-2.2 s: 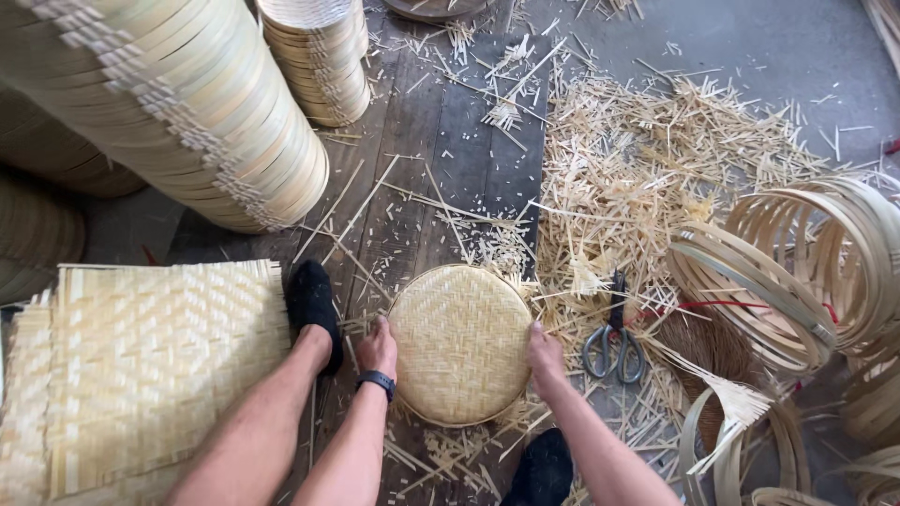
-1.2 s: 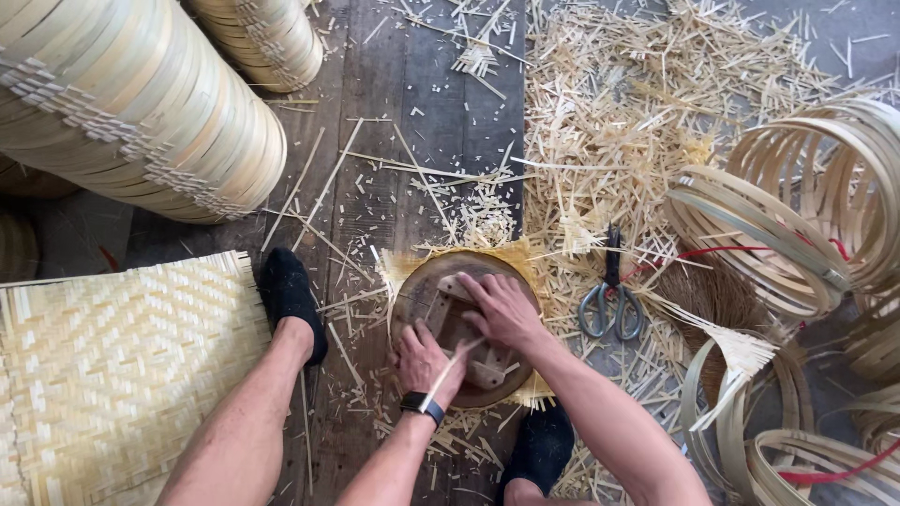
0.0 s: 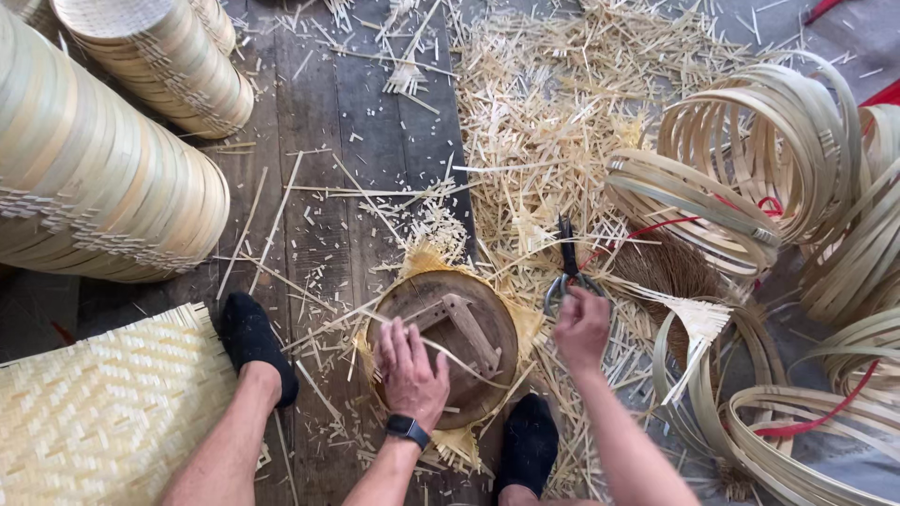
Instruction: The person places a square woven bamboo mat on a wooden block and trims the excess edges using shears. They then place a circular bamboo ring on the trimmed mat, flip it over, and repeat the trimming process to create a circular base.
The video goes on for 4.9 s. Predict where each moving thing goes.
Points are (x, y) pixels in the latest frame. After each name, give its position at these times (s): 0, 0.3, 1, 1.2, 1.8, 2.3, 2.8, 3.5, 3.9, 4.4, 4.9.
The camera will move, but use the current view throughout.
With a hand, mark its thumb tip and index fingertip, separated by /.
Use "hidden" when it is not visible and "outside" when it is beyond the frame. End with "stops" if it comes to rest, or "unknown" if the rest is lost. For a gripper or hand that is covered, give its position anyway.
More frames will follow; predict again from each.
round woven bamboo tray: (447, 351) (441, 353) (436, 348) (434, 350) (433, 347) (437, 348) (435, 357) (432, 361) (434, 360) (426, 361) (424, 357)
round wooden block: (443, 349) (440, 351) (432, 345) (431, 348) (433, 346) (437, 347) (435, 357) (432, 359) (435, 359) (427, 361) (426, 357)
metal shears: (571, 275) (570, 284) (540, 327) (524, 314) (542, 306) (544, 309) (534, 313) (509, 303) (496, 297) stops
left hand: (440, 351)/(408, 320) (490, 337)/(432, 307) (479, 358)/(448, 314) (478, 367)/(450, 316) (461, 387)/(467, 333) (468, 378)/(441, 328) (485, 385)/(446, 335) (469, 408)/(450, 344) (456, 415)/(454, 350) (481, 351)/(420, 317) (476, 375)/(435, 317)
right hand: (569, 301)/(572, 296) (565, 324)/(588, 310) (537, 345)/(559, 324) (534, 332)/(549, 320) (555, 315)/(563, 307) (557, 322)/(571, 318) (546, 320)/(563, 311) (524, 313)/(535, 297) (516, 316)/(525, 289) (505, 312)/(518, 291) (502, 310)/(520, 295)

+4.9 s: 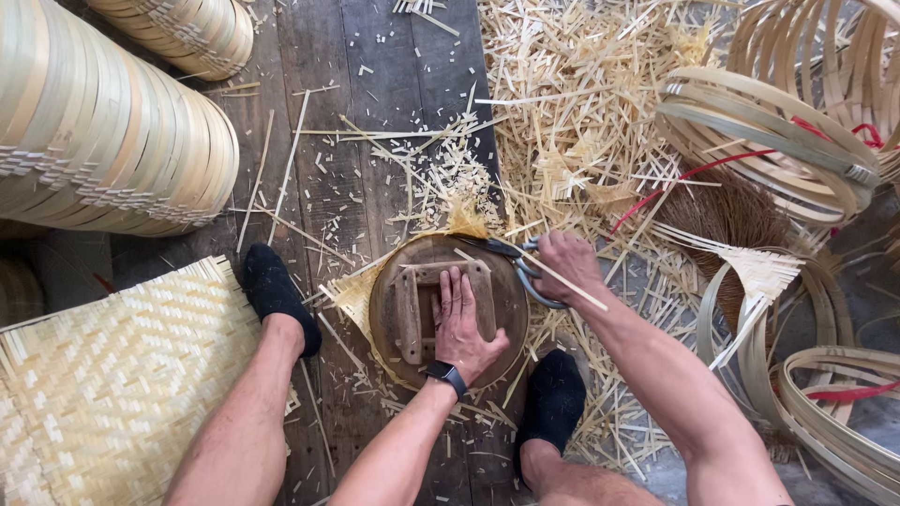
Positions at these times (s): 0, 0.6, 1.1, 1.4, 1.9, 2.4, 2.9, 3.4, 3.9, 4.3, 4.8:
metal shears: (520, 256) (553, 262) (561, 257) (524, 260) (524, 261) (523, 248) (517, 253) (506, 250) (600, 225) (604, 241) (604, 241)
left hand: (500, 332)/(459, 272) (476, 365)/(486, 299) (484, 355)/(468, 291) (511, 322)/(459, 283) (501, 349)/(473, 293) (484, 365)/(480, 300) (465, 385)/(483, 323) (441, 385)/(477, 342) (456, 357)/(469, 348) (470, 253)/(464, 242) (398, 264)/(390, 267)
right hand: (530, 266)/(550, 252) (566, 271)/(582, 273) (572, 268)/(586, 258) (536, 274)/(555, 248) (540, 268)/(552, 251) (541, 256)/(554, 243) (544, 260)/(558, 250) (533, 261)/(538, 235) (593, 252)/(631, 233) (517, 293)/(522, 298) (516, 324)/(524, 326)

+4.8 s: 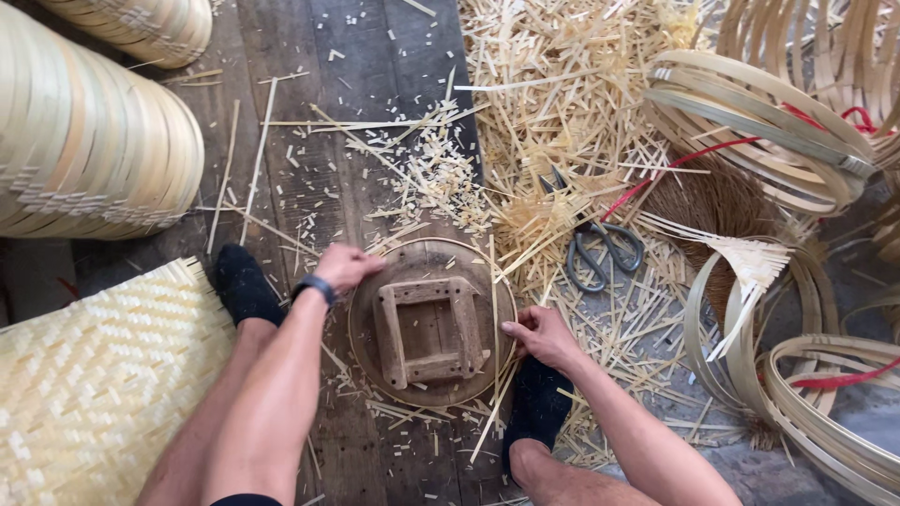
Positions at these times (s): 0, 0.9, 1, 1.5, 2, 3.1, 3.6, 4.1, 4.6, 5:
round woven bamboo tray: (432, 322) (438, 304) (437, 303) (439, 305) (435, 308) (351, 124) outside stops
round wooden block: (430, 325) (430, 325) (430, 325) (430, 325) (431, 310) (582, 288) (458, 284) (443, 296) (409, 287) (409, 287)
square woven bamboo mat: (112, 379) (112, 379) (112, 379) (112, 379) (112, 379) (112, 379) (112, 379) (112, 379) (93, 402) (5, 399)
left hand: (385, 263)/(377, 266) (398, 355)/(397, 362) (399, 354)/(399, 362) (415, 363)/(420, 369) (388, 336)/(386, 347) (382, 210)/(394, 207) (236, 334)/(230, 297) (288, 313)/(285, 281) (275, 317)/(273, 290) (253, 310)/(254, 285)
right hand: (503, 326)/(512, 328) (517, 318)/(524, 318) (515, 315)/(524, 315) (514, 323)/(522, 329) (411, 330)/(433, 288) (607, 327)/(599, 287) (531, 267)/(494, 257) (522, 311)/(504, 297) (500, 334)/(488, 340) (507, 332)/(493, 333)

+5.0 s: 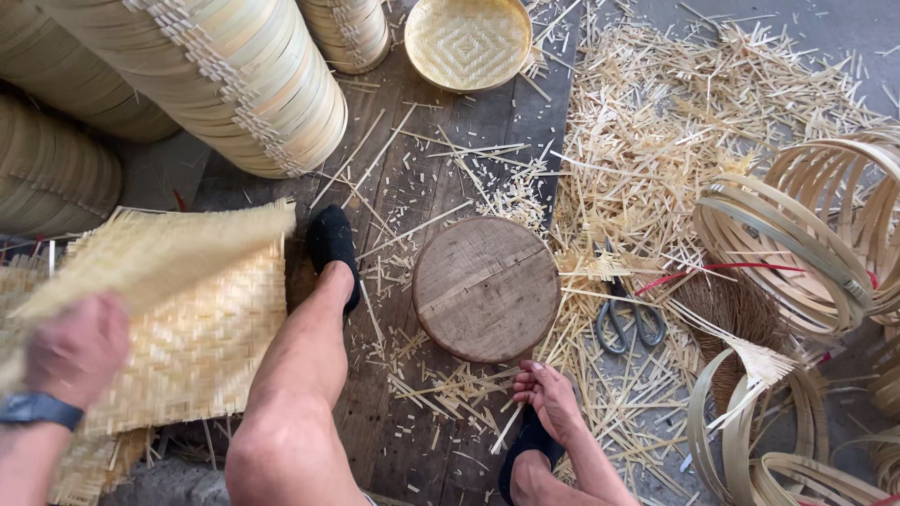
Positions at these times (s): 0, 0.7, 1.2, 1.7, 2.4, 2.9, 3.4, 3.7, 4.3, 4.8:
square woven bamboo mat: (155, 267) (481, 305) (481, 308) (513, 311) (481, 294) (479, 297) (479, 293) (481, 294) (483, 288) (494, 280)
bundle of bamboo rings: (783, 256) (783, 256) (783, 256) (783, 256) (783, 256) (781, 249) outside outside outside outside
single bamboo ring: hidden hidden hidden hidden hidden hidden hidden hidden outside (618, 225)
left hand: (378, 253)/(380, 237) (491, 394)/(498, 371) (410, 304)/(400, 297) (490, 359)/(492, 357) (417, 294)/(405, 286) (416, 292)/(403, 285) (418, 286)/(403, 279) (421, 288)/(405, 279) (421, 284)/(396, 270) (479, 208)/(508, 209)
right hand: (538, 366)/(522, 365) (561, 320)/(564, 317) (552, 323)/(579, 307) (480, 342)/(486, 306) (499, 328)/(509, 291) (806, 305)/(843, 284) (872, 504)/outside outside outside (742, 260)/(733, 278)

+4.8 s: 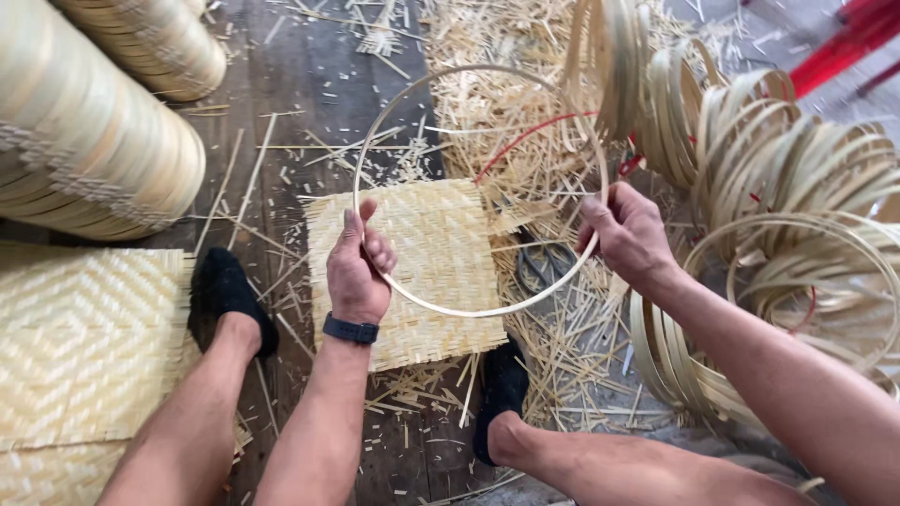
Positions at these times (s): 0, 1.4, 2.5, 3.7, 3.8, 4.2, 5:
square woven bamboo mat: (411, 271) (411, 271) (411, 271) (414, 270) (420, 268) (413, 287) (414, 301)
single bamboo ring: (481, 191) (398, 287) (408, 275) (416, 286) (423, 283) (414, 294) (414, 302)
left hand: (347, 214)/(379, 205) (323, 305)/(314, 290) (340, 288)/(331, 284) (396, 205)/(402, 204) (394, 206)/(403, 202) (401, 216)/(399, 224) (400, 220)/(383, 239)
right hand: (590, 191)/(590, 208) (467, 270)/(469, 252) (475, 254)/(483, 247) (400, 368)/(392, 315) (399, 365)/(391, 313) (413, 223)/(410, 202) (451, 213)/(451, 242)

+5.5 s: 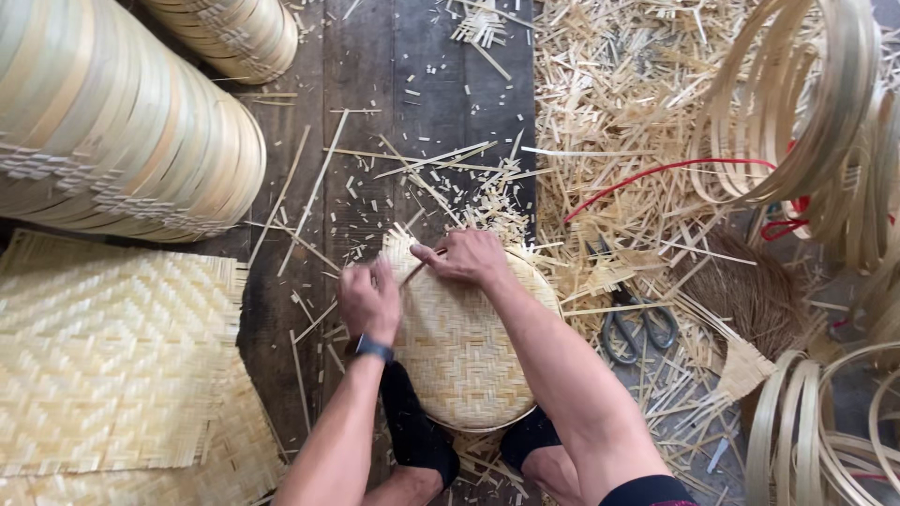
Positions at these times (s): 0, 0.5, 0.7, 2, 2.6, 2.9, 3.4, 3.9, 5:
round wooden block: hidden hidden hidden (484, 310) (485, 332) (492, 322) (491, 349) (482, 349) (477, 360)
metal shears: (630, 316) (630, 316) (630, 316) (630, 316) (630, 316) (630, 316) (630, 316) (616, 339) (578, 333)
square woven bamboo mat: (475, 337) (473, 340) (476, 329) (476, 352) (490, 327) (497, 319) (491, 350) (482, 349) (477, 363)
single bamboo ring: (477, 339) (477, 341) (478, 329) (484, 335) (486, 331) (494, 322) (491, 349) (482, 349) (477, 361)
left hand: (385, 260)/(375, 269) (399, 287)/(407, 297) (398, 288)/(401, 299) (360, 272)/(386, 279) (481, 333)/(418, 304) (466, 337)/(420, 292) (491, 332)/(454, 298) (534, 365)/(514, 307) (519, 400)/(521, 338)
right hand: (410, 255)/(437, 260) (409, 258)/(446, 261) (464, 254)/(476, 238) (599, 303)/(583, 296) (501, 316)/(502, 268) (518, 316)/(513, 271) (620, 321)/(631, 310) (611, 360)/(617, 352) (581, 340)/(603, 337)

